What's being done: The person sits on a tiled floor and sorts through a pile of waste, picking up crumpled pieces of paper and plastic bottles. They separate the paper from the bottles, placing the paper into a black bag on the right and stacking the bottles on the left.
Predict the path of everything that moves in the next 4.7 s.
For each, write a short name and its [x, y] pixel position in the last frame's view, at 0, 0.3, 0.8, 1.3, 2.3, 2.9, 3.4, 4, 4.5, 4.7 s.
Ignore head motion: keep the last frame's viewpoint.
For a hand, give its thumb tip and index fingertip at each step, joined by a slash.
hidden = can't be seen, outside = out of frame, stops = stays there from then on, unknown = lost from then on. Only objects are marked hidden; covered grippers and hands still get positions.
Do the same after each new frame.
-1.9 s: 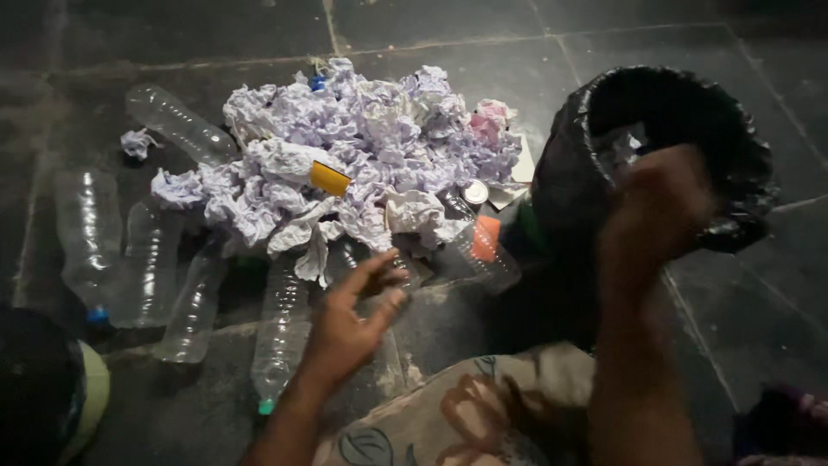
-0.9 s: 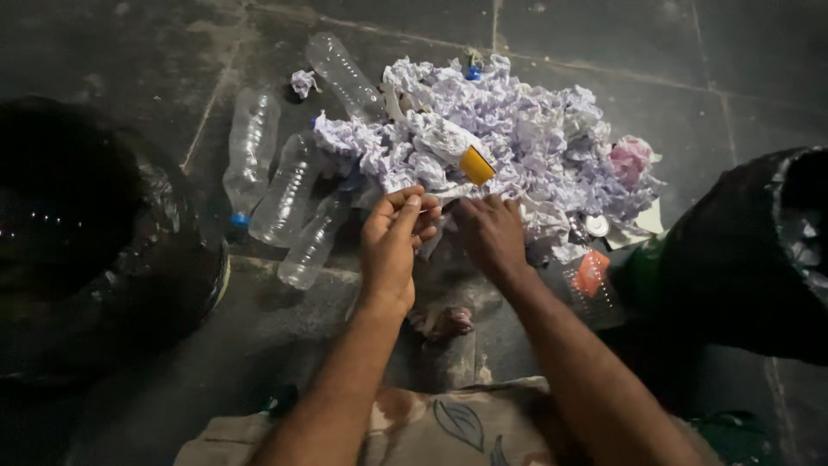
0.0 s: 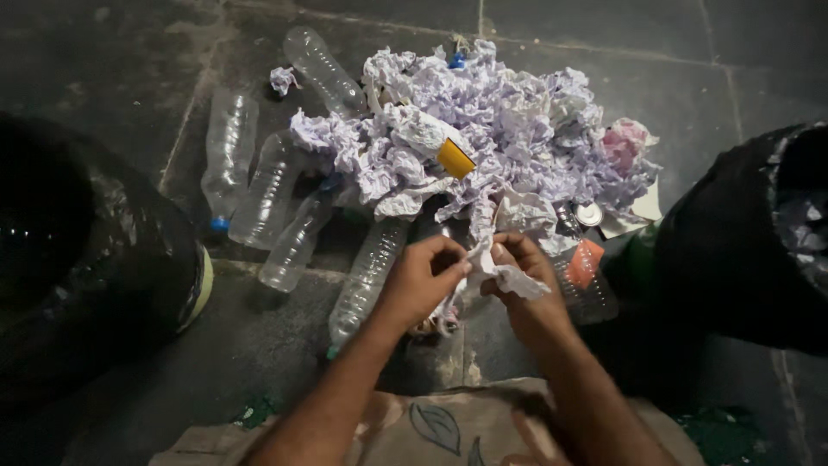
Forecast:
crumpled white paper: [486, 263] [463, 263] [461, 274] [459, 274] [498, 261] [446, 258] [478, 262] [462, 265] hidden hidden
left hand: [468, 267]/[464, 259] [454, 261]/[443, 253] [456, 261]/[461, 255] [458, 251]/[460, 254] [471, 278]/[468, 278] [442, 250]/[453, 240] [463, 256]/[477, 263] [459, 272]/[461, 260] [493, 281]/[495, 292] [500, 284]/[499, 280]
right hand: [500, 250]/[492, 244] [488, 269]/[479, 237] [480, 271]/[470, 266] [462, 269]/[477, 229] [517, 239]/[514, 240] [451, 285]/[456, 258] [481, 260]/[485, 253] [465, 279]/[459, 249] [488, 263]/[486, 260] [501, 251]/[488, 253]

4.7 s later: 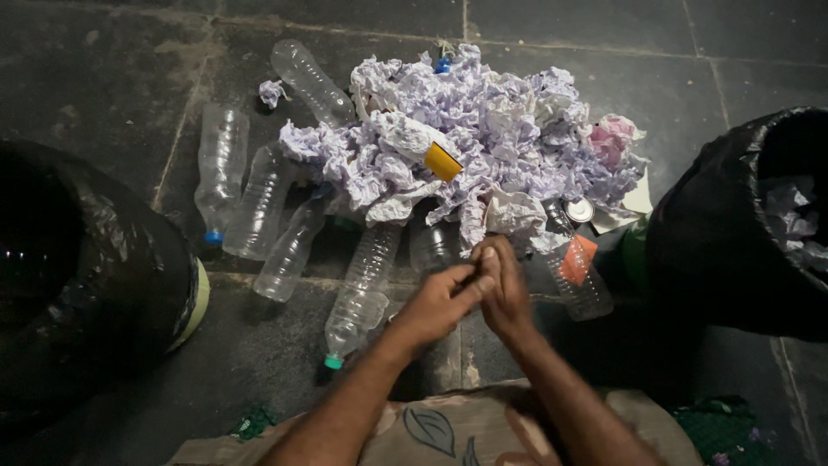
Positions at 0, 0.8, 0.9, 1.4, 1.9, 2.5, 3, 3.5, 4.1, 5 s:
crumpled pinkish-white paper with red dot: [472, 221] [472, 221] [472, 221] [472, 221] [464, 221] [454, 258] [451, 247] [463, 248] [477, 246] [475, 251]
left hand: [488, 286]/[489, 282] [497, 317]/[505, 253] [494, 311]/[501, 255] [427, 244]/[434, 233] [418, 243]/[425, 234] [460, 277]/[452, 226] [435, 247]/[446, 240] [429, 246]/[418, 239] [423, 270]/[422, 226] [431, 272]/[447, 230]
right hand: [489, 252]/[477, 255] [742, 219]/[734, 202] outside [503, 250]/[489, 223] [473, 262]/[466, 246] [485, 252]/[473, 239] [457, 255]/[456, 252] [477, 239]/[476, 234] [532, 230]/[520, 230] [514, 223]/[505, 214]

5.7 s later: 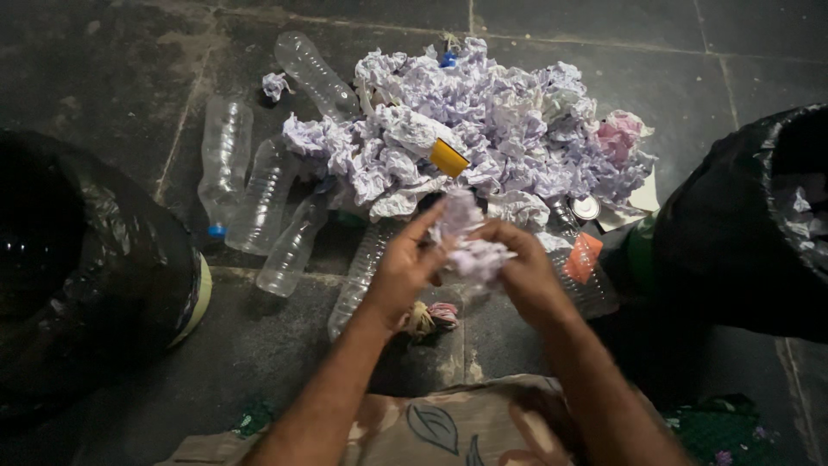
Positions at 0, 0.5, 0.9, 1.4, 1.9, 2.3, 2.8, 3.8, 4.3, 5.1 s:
crumpled pinkish-white paper with red dot: [466, 241] [424, 242] [496, 245] [481, 249] [467, 253] hidden hidden outside hidden hidden
crumpled lavender-white paper sheet: [354, 171] [354, 171] [354, 171] [354, 171] [354, 171] [354, 171] [354, 171] [354, 171] [354, 171] [399, 159]
left hand: [457, 250]/[442, 203] [415, 243]/[404, 218] [488, 284]/[491, 249] [441, 255]/[451, 249] [458, 258]/[467, 259] [449, 261]/[457, 256] [478, 250]/[496, 268] [502, 295]/[518, 261] [356, 204]/[360, 194] [301, 195]/[309, 187]
right hand: [480, 261]/[470, 245] [430, 295]/[439, 228] [503, 238]/[491, 219] [437, 265]/[427, 235] [478, 260]/[457, 239] [440, 296]/[434, 244] [479, 251]/[478, 242] outside [531, 216]/[522, 200] [422, 163]/[435, 161]

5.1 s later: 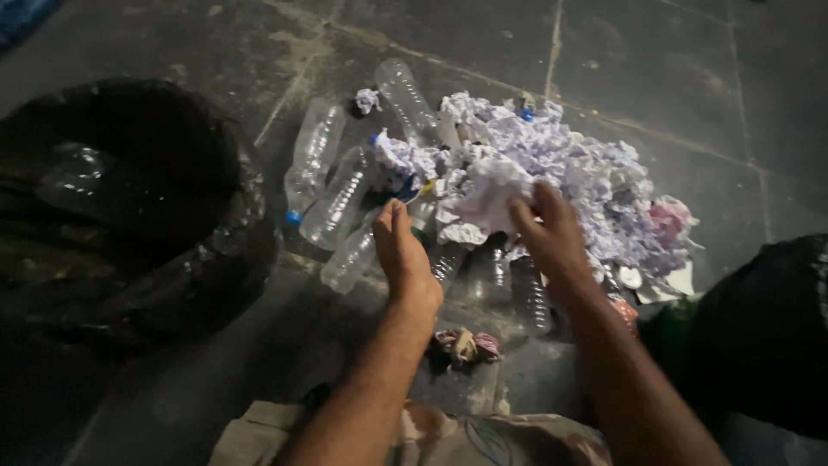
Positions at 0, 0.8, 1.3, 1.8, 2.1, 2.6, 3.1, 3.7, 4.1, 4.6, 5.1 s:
crumpled lavender-white paper sheet: [489, 194] [556, 283] [530, 300] [519, 286] [518, 283] [546, 297] [527, 302] [528, 289] [576, 279] [529, 301] [538, 282]
left hand: [397, 206]/[396, 200] [511, 281]/[511, 281] [525, 303]/[519, 282] [500, 274]/[491, 247] [511, 291]/[518, 247] [544, 316]/[532, 296] [517, 275]/[507, 264] [496, 246]/[491, 256] [540, 286]/[536, 288] [519, 269]/[520, 284] [495, 241]/[489, 259]
right hand: [511, 202]/[517, 202] [560, 296]/[554, 278] [545, 302]/[537, 298] [563, 295]/[557, 290] [582, 280]/[520, 285] [555, 296]/[556, 280] [571, 287]/[560, 286] [593, 285]/[565, 288] [536, 322]/[529, 286] [569, 289]/[562, 274] [575, 290]/[582, 273]

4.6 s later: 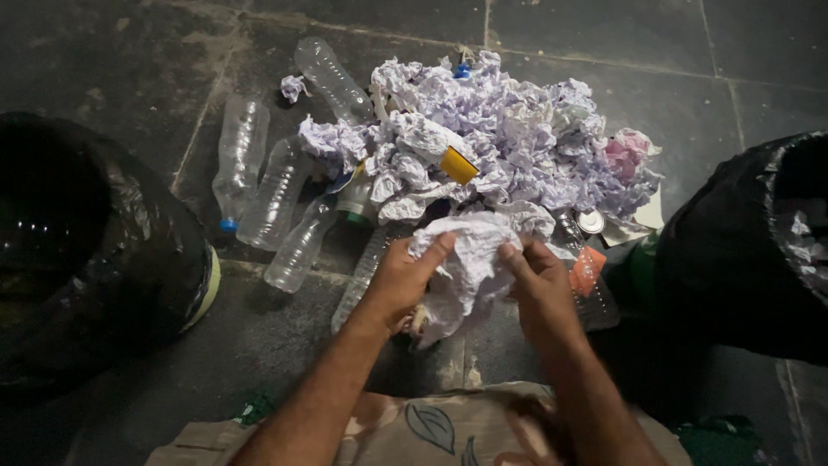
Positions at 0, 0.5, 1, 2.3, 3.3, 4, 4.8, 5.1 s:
crumpled lavender-white paper sheet: [463, 269] [471, 248] [459, 249] [485, 282] hidden hidden hidden hidden
left hand: [449, 237]/[458, 252] [421, 211]/[422, 231] [434, 258]/[442, 222] [486, 281]/[500, 291] [453, 266]/[466, 257] [539, 340]/[533, 308] [446, 282]/[446, 256] [433, 313]/[441, 305]
right hand: [506, 249]/[503, 235] [517, 249]/[524, 230] [518, 256]/[502, 235] [483, 276]/[476, 256] [457, 289]/[447, 241] [534, 269]/[532, 277] [607, 222]/[600, 205] [478, 275]/[476, 257]

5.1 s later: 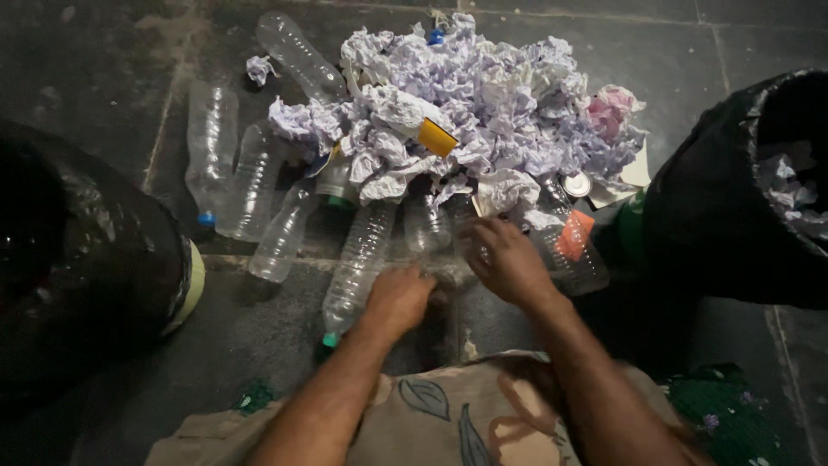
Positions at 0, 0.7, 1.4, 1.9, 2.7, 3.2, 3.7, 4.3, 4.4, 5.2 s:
clear plastic bottle with blue cap: [427, 221] [428, 217] [409, 223] [402, 235] [393, 256] [370, 219] [307, 39] [350, 51] [353, 59] [295, 84]
clear ribbed plastic bottle with blue cap: [463, 223] [471, 230] [444, 252] [437, 273] [417, 310] [456, 302] [567, 14] [518, 61] [509, 68] [522, 31]
clear plastic bottle with green cap: [358, 268] [350, 265] [335, 274] [323, 271] [300, 307] stops
heap of crumpled paper: [463, 109] [463, 109] [463, 109] [463, 109] [463, 109] [463, 109] [463, 109] [435, 133] [433, 139] [444, 180]
left hand: [424, 293]/[431, 285] [437, 271]/[429, 235] [424, 252]/[391, 216] [416, 259]/[371, 230] [385, 297]/[358, 247] [336, 261]/[326, 205] [307, 72]/[268, 29] [333, 85]/[318, 35] [336, 94]/[319, 44] [275, 117]/[222, 80]
right hand: [465, 252]/[462, 233] [465, 269]/[491, 212] [442, 292]/[464, 226] [430, 287]/[468, 235] [446, 295]/[456, 281] [477, 310]/[477, 273] [577, 85]/[620, 19] [558, 119]/[563, 60] [552, 123]/[547, 65] [542, 108]/[574, 39]

